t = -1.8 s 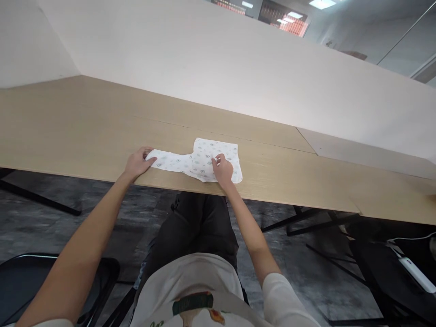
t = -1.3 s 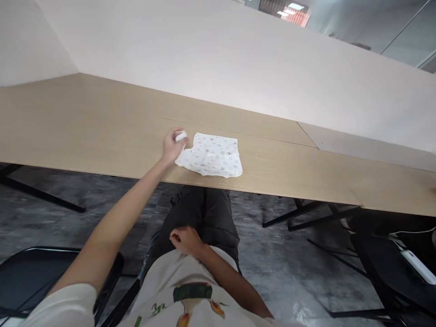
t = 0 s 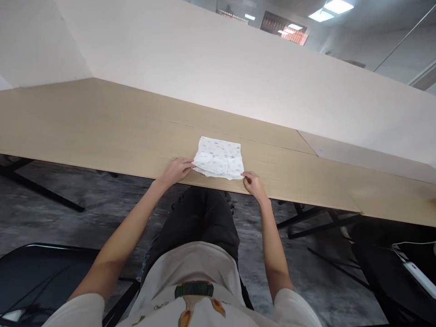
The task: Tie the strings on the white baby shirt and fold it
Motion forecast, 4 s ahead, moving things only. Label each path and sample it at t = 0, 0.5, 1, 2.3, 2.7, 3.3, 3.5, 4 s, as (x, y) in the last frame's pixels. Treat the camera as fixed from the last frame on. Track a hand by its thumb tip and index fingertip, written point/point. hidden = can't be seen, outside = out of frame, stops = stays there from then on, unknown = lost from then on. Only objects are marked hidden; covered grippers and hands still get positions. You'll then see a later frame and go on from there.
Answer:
white patterned baby shirt: (219, 158) (218, 159) (218, 163) (219, 162) (219, 162) (218, 162) (218, 162) (218, 171)

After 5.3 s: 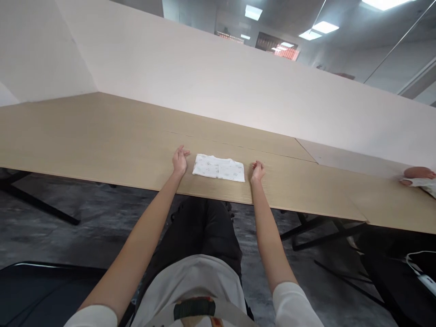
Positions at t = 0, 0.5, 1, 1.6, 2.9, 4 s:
white patterned baby shirt: (219, 168) (219, 168) (219, 168) (221, 169) (221, 180) (220, 171)
right hand: (258, 162)/(255, 163) (259, 161)/(256, 162) (247, 161)/(245, 162) (244, 162)/(245, 164) (260, 175)/(260, 171) (226, 160)/(222, 160)

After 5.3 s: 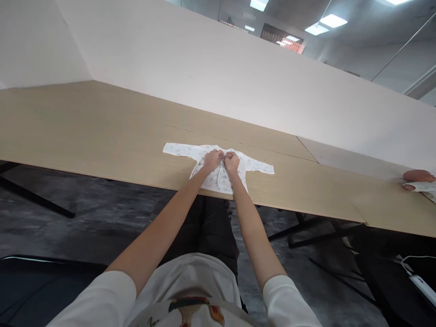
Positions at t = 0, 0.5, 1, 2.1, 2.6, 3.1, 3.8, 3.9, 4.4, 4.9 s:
left hand: (222, 155)/(223, 157) (222, 155)/(223, 157) (222, 160)/(223, 162) (222, 162)/(224, 162) (222, 159)/(222, 164) (221, 171)/(221, 172) stops
right hand: (228, 157)/(226, 154) (227, 157)/(226, 153) (230, 155)/(231, 151) (225, 162)/(225, 160) (230, 161)/(229, 158) (225, 173)/(221, 170) (223, 173)/(226, 169) (224, 173)/(228, 169) (222, 170)/(225, 168) (226, 164)/(227, 164)

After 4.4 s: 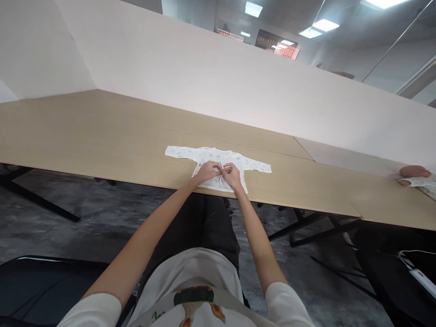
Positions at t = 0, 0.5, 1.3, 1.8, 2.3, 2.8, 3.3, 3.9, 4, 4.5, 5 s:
left hand: (221, 172)/(222, 171) (219, 171)/(221, 169) (221, 155)/(221, 154) (218, 157)/(222, 158) (220, 157)/(222, 156) (220, 156)/(222, 156) (219, 156)/(221, 157) (217, 158)/(218, 160) (218, 159)/(220, 162) stops
right hand: (222, 170)/(224, 167) (226, 164)/(227, 164) (227, 157)/(224, 157) (226, 157)/(223, 157) (225, 158)/(222, 157) (225, 157)/(221, 157) (223, 158)/(222, 158) (224, 158)/(221, 162) (223, 158)/(221, 163) (227, 164)/(225, 159) unknown

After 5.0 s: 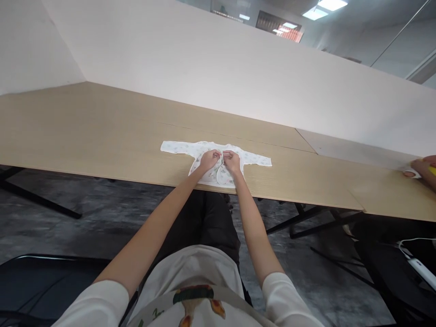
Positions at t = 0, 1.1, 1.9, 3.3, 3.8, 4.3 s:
left hand: (217, 158)/(222, 156) (217, 156)/(218, 158) (217, 167)/(220, 163) (219, 165)/(221, 162) (216, 172)/(221, 168) (188, 148)/(186, 145)

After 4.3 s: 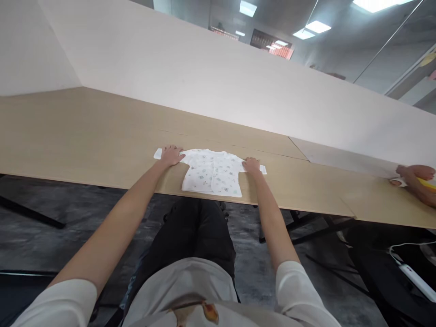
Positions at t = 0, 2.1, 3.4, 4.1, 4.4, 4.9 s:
left hand: (184, 153)/(182, 150) (153, 162)/(157, 151) (191, 147)/(191, 139) (188, 174)/(197, 172) (188, 177)/(196, 176) (193, 171)/(197, 172)

